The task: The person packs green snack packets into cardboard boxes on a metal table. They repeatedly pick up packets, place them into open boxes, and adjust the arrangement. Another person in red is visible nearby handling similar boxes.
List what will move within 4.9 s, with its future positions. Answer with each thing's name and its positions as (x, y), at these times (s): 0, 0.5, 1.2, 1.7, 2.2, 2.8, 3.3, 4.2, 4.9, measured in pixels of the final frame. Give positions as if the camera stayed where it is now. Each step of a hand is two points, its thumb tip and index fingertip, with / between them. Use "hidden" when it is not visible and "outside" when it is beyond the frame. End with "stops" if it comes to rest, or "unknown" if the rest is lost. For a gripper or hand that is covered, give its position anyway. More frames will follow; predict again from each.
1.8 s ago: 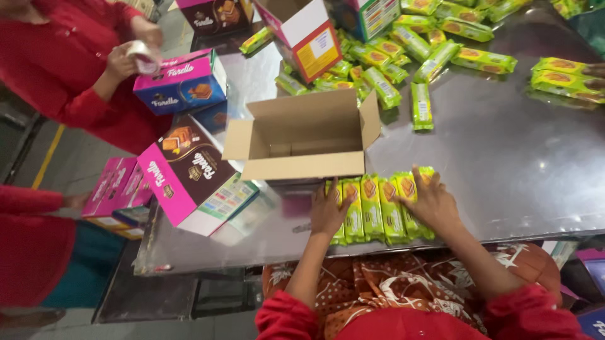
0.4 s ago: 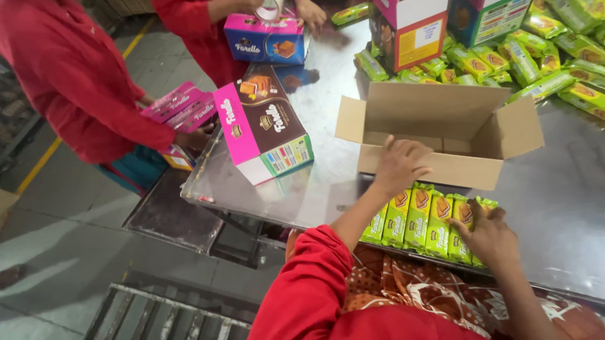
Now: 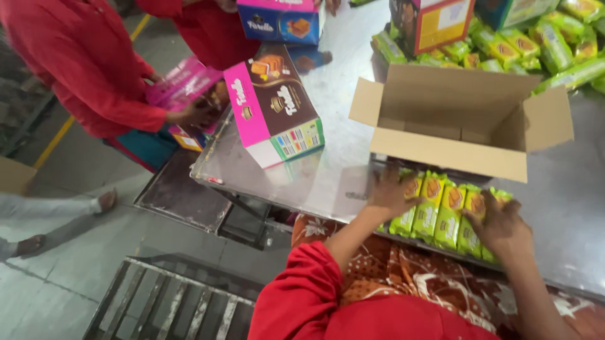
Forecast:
open Farello cardboard box: (456, 125) (456, 125) (456, 125) (456, 125) (456, 125) (456, 125) (418, 163) (366, 106) (366, 106)
row of green snack packets: (446, 212) (434, 201) (436, 192) (462, 95) (433, 114) (411, 122) (395, 168) (407, 105) (407, 105)
left hand: (421, 199)/(412, 171) (409, 192)/(394, 164) (410, 190)/(387, 172) (412, 121)/(381, 111) (402, 116)/(398, 84) (384, 136)/(395, 116) (437, 207)/(422, 196) (450, 179)/(451, 164) (459, 197)/(465, 180)
right hand: (463, 211)/(485, 190) (449, 202)/(469, 174) (455, 207)/(490, 172) (476, 115)/(548, 81) (459, 120)/(467, 85) (431, 140)/(424, 114) (433, 177)/(426, 159) (515, 195)/(541, 180) (512, 202)/(524, 188)

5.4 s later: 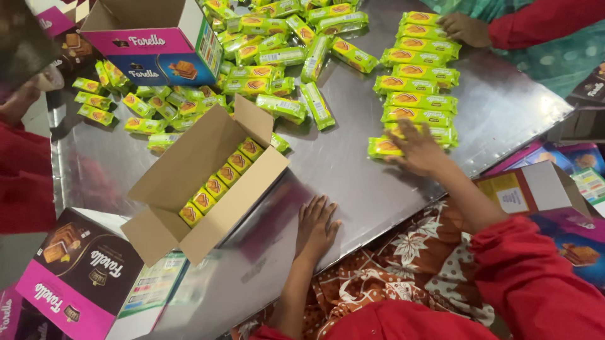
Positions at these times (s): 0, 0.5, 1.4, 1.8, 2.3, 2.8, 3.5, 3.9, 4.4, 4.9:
open Farello cardboard box: (213, 181) (213, 181) (213, 181) (233, 176) (255, 196) (262, 216) stops
row of green snack packets: (418, 118) (407, 126) (328, 264) (332, 242) (324, 255) (336, 272) (352, 277) (341, 265) (311, 285) (239, 193)
green snack packet: (406, 86) (414, 87) (481, 152) (497, 157) (367, 237) (389, 259) (413, 282) (395, 261) hidden hidden
left hand: (338, 223)/(333, 205) (335, 222)/(330, 207) (294, 274)/(292, 264) (258, 216)/(238, 223) (281, 233)/(268, 222) (320, 257)/(296, 234) (328, 260)/(297, 229) (305, 255)/(285, 249) (300, 291)/(264, 277) (226, 215)/(182, 213)
right hand: (387, 160)/(387, 129) (398, 107)/(405, 84) (361, 229)/(364, 214) (459, 171)/(480, 153) (364, 233)/(374, 225) (349, 239)/(352, 205) (379, 235)/(387, 206) (372, 235)/(368, 216) (342, 263)/(351, 216) (286, 171)/(294, 123)

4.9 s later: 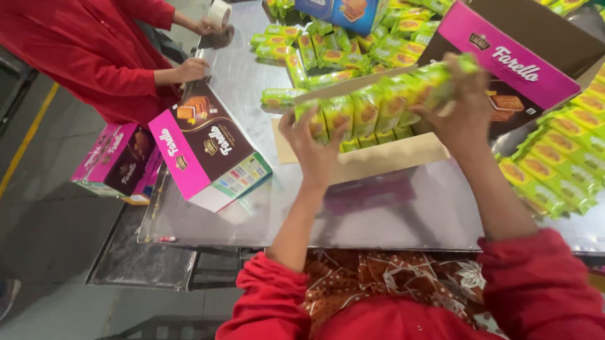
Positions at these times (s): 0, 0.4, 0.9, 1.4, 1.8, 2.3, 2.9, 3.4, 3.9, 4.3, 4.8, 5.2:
pink, blue and brown Farello box: (510, 68) (510, 68) (510, 68) (510, 68) (510, 68) (510, 68) (510, 68) (510, 68) (510, 68) (510, 68) (502, 58) outside
row of green snack packets: (380, 102) (363, 132) (363, 143) (388, 129) (388, 129) (388, 129) (388, 129) hidden hidden hidden hidden hidden
row of green snack packets: (558, 165) (558, 165) (558, 165) (552, 161) (460, 205) (413, 212) (425, 206) (392, 109) (378, 121) (365, 129) stops
left hand: (345, 126)/(314, 107) (353, 153)/(338, 125) (345, 165)/(346, 150) (400, 245)/(406, 237) (389, 217)/(379, 190) (387, 200)/(367, 178) (392, 216)/(371, 194) (357, 128)/(334, 98) (356, 144)/(339, 123) (380, 158)/(372, 148) (402, 204)/(405, 189) (390, 205)/(391, 191)
right hand: (412, 111)/(449, 63) (396, 137)/(398, 102) (393, 140)/(390, 111) (567, 140)/(603, 124) (473, 230)/(488, 208) (424, 190)/(442, 163) (436, 209)/(470, 179) (405, 114)/(429, 77) (398, 128)/(407, 98) (399, 152)/(405, 126) (514, 84)/(555, 36) (418, 54)/(408, 35)

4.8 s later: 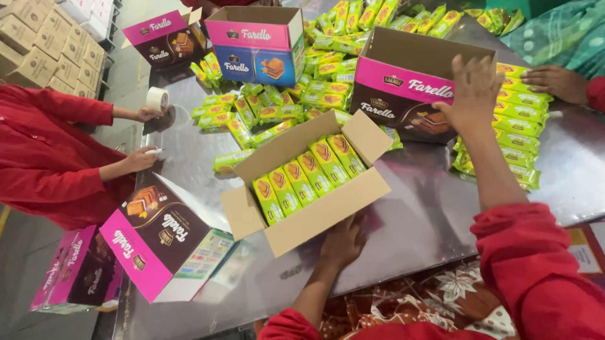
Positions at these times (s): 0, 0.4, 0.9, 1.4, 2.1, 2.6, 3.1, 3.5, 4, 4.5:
pink, blue and brown Farello box: (421, 87) (306, 46) (394, 97) stops
row of green snack packets: (509, 144) (509, 144) (509, 144) (496, 171) (390, 250) (370, 265) (362, 280) (327, 179) (312, 159) (327, 158)
left hand: (369, 238)/(369, 222) (358, 241)/(356, 226) (361, 242)/(359, 226) (359, 240)/(360, 225) (357, 244)/(341, 223) (364, 251)/(345, 221) (360, 283)/(348, 278) (302, 169)/(284, 161) (304, 165)/(297, 138) (328, 193)/(295, 160)
right hand: (439, 104)/(460, 59) (344, 95)/(331, 80) (403, 156)/(416, 130) (479, 137)/(503, 114) (411, 227)/(426, 199) (371, 237)/(381, 214) (377, 263)/(397, 242) (331, 145)/(347, 120) (321, 160)/(324, 119) (338, 160)/(363, 108)

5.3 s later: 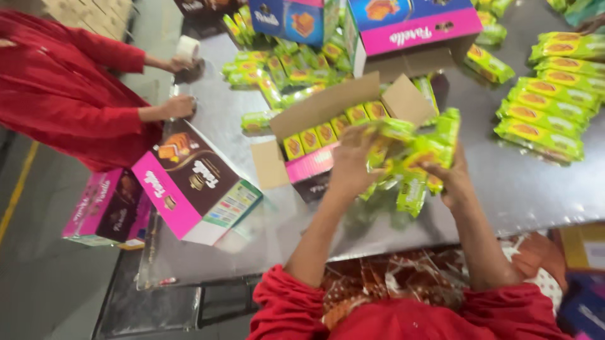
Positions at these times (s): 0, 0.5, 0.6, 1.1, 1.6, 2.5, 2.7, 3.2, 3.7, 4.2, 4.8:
open Farello cardboard box: (336, 137) (336, 133) (335, 132) (318, 128) (318, 128) (318, 128) (318, 128) (318, 128) (319, 106) (288, 118) (288, 118)
row of green snack packets: (408, 161) (441, 186) (436, 186) (430, 181) (461, 173) (387, 190) (393, 183) (384, 173) (392, 176) (360, 182) (356, 194)
green snack packet: hidden (480, 109) (480, 109) (480, 109) (480, 109) (480, 109) (439, 89) (424, 126) (438, 156) (400, 158) hidden
left hand: (385, 172)/(375, 129) (367, 130)/(349, 118) (339, 145)/(321, 131) (387, 214)/(390, 200) (403, 181)/(412, 159) (335, 207)/(322, 186) (348, 186)/(343, 171) (323, 179)/(322, 166) (317, 163)/(309, 149) (334, 198)/(317, 178) (341, 187)/(321, 176)
right hand: (424, 167)/(436, 137) (468, 179)/(490, 164) (463, 175)/(501, 157) (456, 179)/(486, 156) (496, 176)/(512, 156) (428, 170)/(425, 166) (436, 110)/(428, 90) (425, 126)/(419, 117) (436, 138)/(436, 128) (387, 152)/(386, 133) (359, 179)/(369, 159)

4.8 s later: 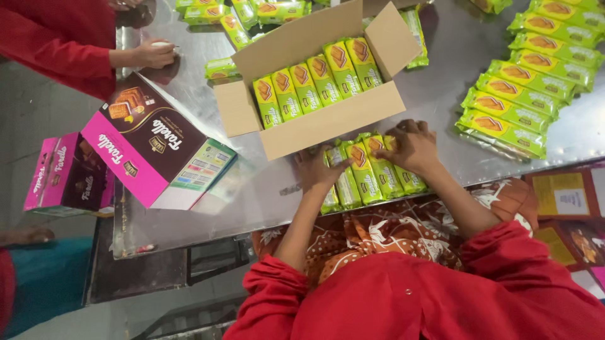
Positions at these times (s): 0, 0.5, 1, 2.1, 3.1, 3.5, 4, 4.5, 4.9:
open Farello cardboard box: (317, 83) (317, 83) (317, 83) (305, 125) (235, 97) stops
pink and brown Farello box: (157, 144) (157, 144) (157, 144) (81, 214) (386, 142) (384, 143) (371, 145) (367, 133) (378, 143)
row of green snack packets: (371, 173) (362, 139) (328, 92) (227, 71) stops
left hand: (355, 165)/(332, 148) (334, 162)/(300, 148) (311, 112)/(289, 89) (167, 279)/(172, 278) (340, 211)/(350, 197) (315, 133)/(282, 105) (284, 154)/(249, 134) (291, 138)/(271, 117) (297, 144)/(293, 117)
right hand: (376, 157)/(389, 134) (382, 136)/(418, 115) (345, 100)/(354, 63) (354, 156)/(341, 143) (519, 214)/(514, 175) (493, 222)/(513, 175) (442, 90)/(443, 62) (444, 78)/(450, 44) (393, 193)/(369, 175)

